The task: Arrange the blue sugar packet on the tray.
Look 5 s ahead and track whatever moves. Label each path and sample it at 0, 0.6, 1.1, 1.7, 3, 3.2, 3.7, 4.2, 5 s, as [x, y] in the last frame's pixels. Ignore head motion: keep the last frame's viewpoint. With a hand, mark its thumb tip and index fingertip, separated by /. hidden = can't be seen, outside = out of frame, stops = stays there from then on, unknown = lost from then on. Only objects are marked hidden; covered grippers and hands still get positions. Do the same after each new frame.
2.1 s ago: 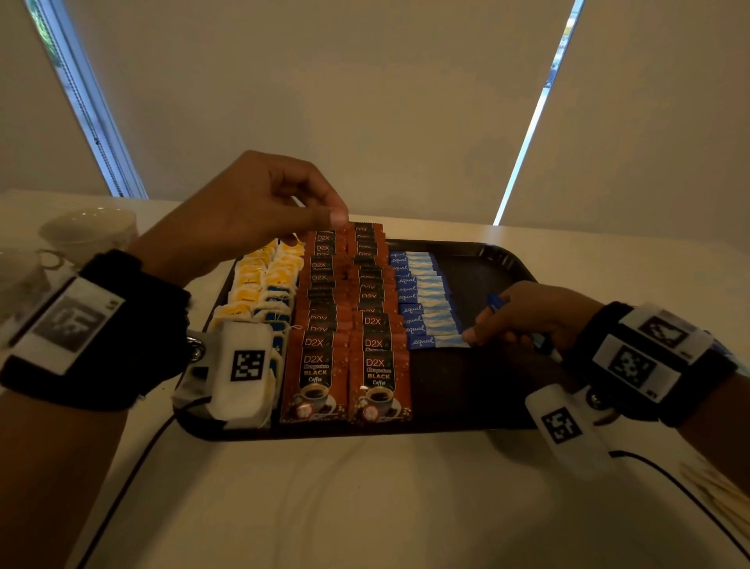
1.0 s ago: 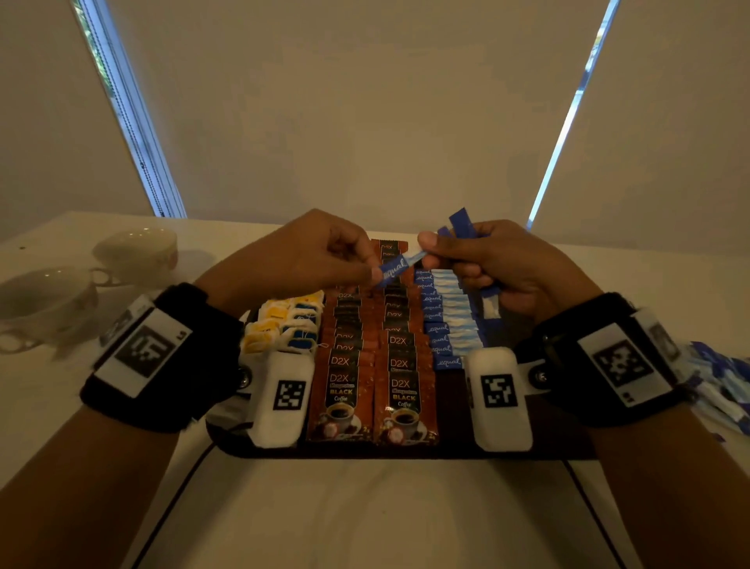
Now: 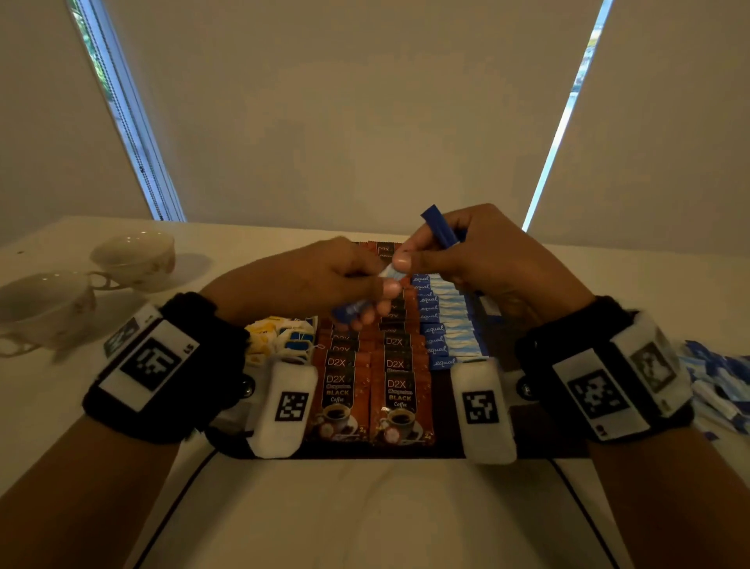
blue sugar packet: [373, 290] [477, 317] [464, 377] [463, 374] [467, 379] [467, 379] [467, 379] [467, 379] hidden
blue sugar packet: hidden hidden hidden hidden [401, 253] [407, 261] [443, 269] [479, 395] [470, 394]
small bunch of blue sugar packets: [455, 249] [562, 308] [549, 357] [543, 352] hidden hidden hidden hidden hidden
left hand: [403, 281]/[392, 308] [371, 234]/[375, 245] [369, 243]/[372, 253] [371, 249]/[372, 258] [417, 257]/[411, 238] [418, 262]/[412, 257] [396, 254]/[400, 256] [381, 222]/[379, 225] [381, 229]/[382, 232]
right hand: [393, 260]/[401, 260] [508, 318]/[508, 321] [496, 377]/[500, 378] [483, 367]/[499, 374] [421, 266]/[431, 253] [423, 261]/[421, 257] [466, 272]/[470, 269] [510, 384]/[508, 383] [481, 363]/[506, 373]

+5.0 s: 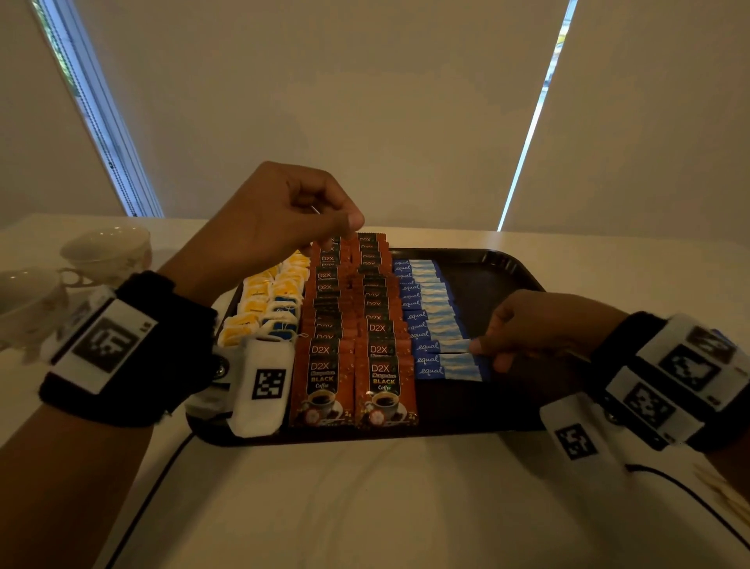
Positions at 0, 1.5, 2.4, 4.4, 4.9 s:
blue sugar packet: hidden [382, 270] [435, 277] [440, 382] [440, 382]
left hand: [360, 214]/[361, 217] [407, 249]/[405, 253] [383, 236]/[391, 232] unknown
right hand: [462, 344]/[485, 353] [412, 251]/[410, 244] [476, 281]/[475, 271] unknown

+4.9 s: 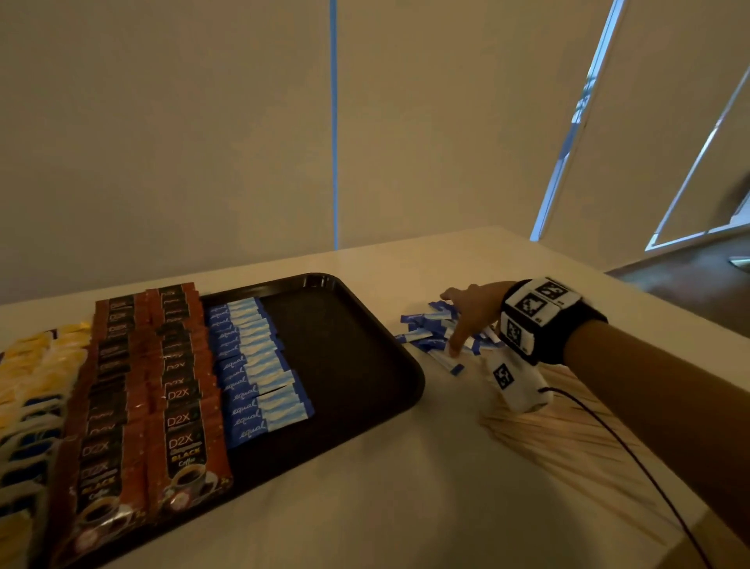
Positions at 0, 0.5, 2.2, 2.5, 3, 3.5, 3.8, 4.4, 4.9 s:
large bunch of blue sugar packets: [455, 327] hidden hidden [177, 262] [167, 270] [180, 275] [182, 275] [213, 266] [322, 330]
blue sugar packet: hidden hidden hidden hidden [79, 266] [55, 273] [58, 273] [97, 273] [207, 372]

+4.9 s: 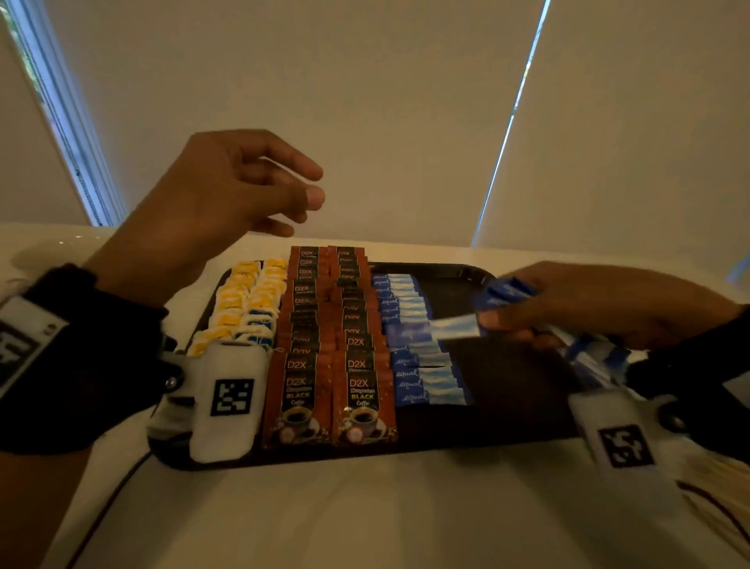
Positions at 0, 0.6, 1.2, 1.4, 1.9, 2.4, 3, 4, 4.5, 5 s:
large bunch of blue sugar packets: [545, 323] [528, 384] [511, 389] [519, 363] [430, 301] [475, 304] [538, 344] [512, 360] [428, 284] [460, 250]
blue sugar packet: [436, 330] [435, 411] [429, 413] [432, 415] [432, 415] [432, 415] [432, 415] hidden hidden hidden
blue sugar packet: hidden hidden hidden hidden [386, 298] [401, 292] [436, 324] [431, 431] stops
blue sugar packet: hidden hidden hidden hidden hidden hidden hidden hidden [386, 266] [383, 246]
left hand: [324, 192]/[324, 170] [325, 186]/[325, 167] [326, 188]/[326, 170] [328, 191]/[330, 173] [390, 290]/[390, 299] [382, 279]/[386, 275] [377, 275]/[383, 269] [361, 259]/[366, 255] [385, 263]/[378, 270] [358, 244]/[350, 253]
right hand: [474, 321]/[494, 340] [473, 398]/[482, 403] [464, 396]/[483, 401] [474, 372]/[487, 379] [384, 303]/[361, 279] [415, 297]/[427, 317] [468, 335]/[488, 353] [464, 373]/[485, 373] [368, 297]/[371, 299] [407, 239]/[422, 263]

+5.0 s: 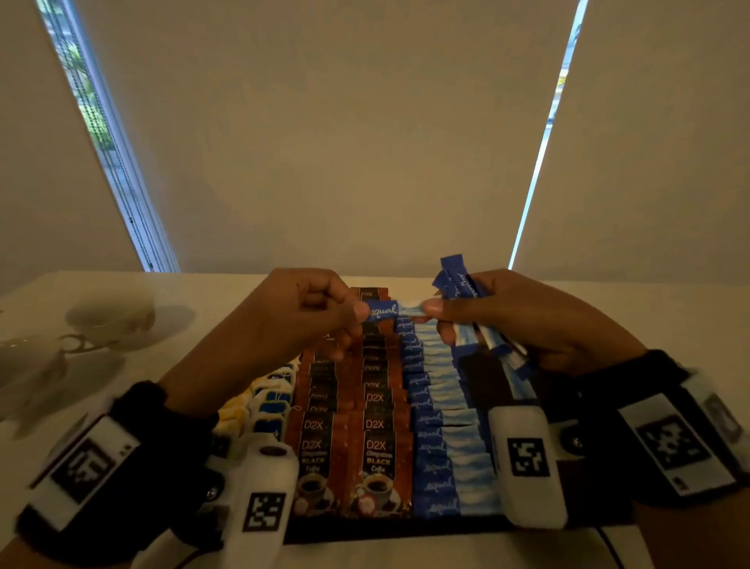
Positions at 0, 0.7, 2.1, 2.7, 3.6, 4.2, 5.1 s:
large bunch of blue sugar packets: [478, 314] [476, 318] [474, 295] [459, 300] [419, 332] [427, 295] [493, 277]
blue sugar packet: [396, 310] [372, 312] [423, 307] [418, 312] hidden hidden hidden
blue sugar packet: hidden hidden hidden hidden [373, 301] [350, 302] [409, 275]
left hand: [370, 309]/[363, 316] [378, 309]/[378, 304] [319, 250]/[309, 253] [308, 274]/[316, 269] [367, 310]/[362, 318] [373, 305]/[372, 293] [317, 284]/[321, 288]
right hand: [421, 301]/[437, 329] [410, 303]/[419, 317] [446, 308]/[455, 310] [437, 311]/[451, 312] [368, 345]/[358, 352] [374, 292]/[398, 304] [441, 271]/[463, 290]

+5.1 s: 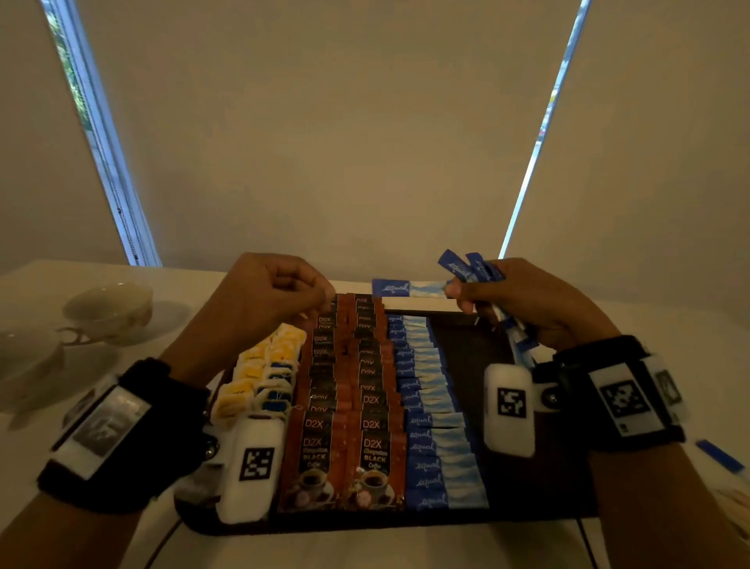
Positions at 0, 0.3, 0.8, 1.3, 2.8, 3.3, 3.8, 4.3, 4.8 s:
large bunch of blue sugar packets: [487, 293] [466, 313] [453, 320] [429, 320] [507, 312] [480, 338] [473, 330] [424, 346] [447, 320]
blue sugar packet: [411, 287] [415, 320] [411, 321] hidden hidden hidden hidden hidden hidden
blue sugar packet: hidden hidden hidden hidden [427, 287] [419, 338] [415, 342] hidden hidden
blue sugar packet: hidden hidden hidden hidden hidden hidden hidden [388, 324] [369, 294]
left hand: [326, 292]/[331, 296] [274, 241]/[281, 245] [266, 236]/[280, 238] [329, 286]/[332, 288] [326, 269]/[335, 273] [317, 259]/[318, 262] [316, 265]/[319, 268] [378, 312]/[371, 318] [346, 293]/[345, 301]
right hand: [440, 285]/[460, 304] [440, 322]/[446, 328] [431, 332]/[441, 332] [389, 324]/[401, 332] [454, 297]/[458, 304] [437, 346]/[458, 349] [439, 342]/[464, 345] [362, 362]/[376, 361] [385, 311]/[396, 321]

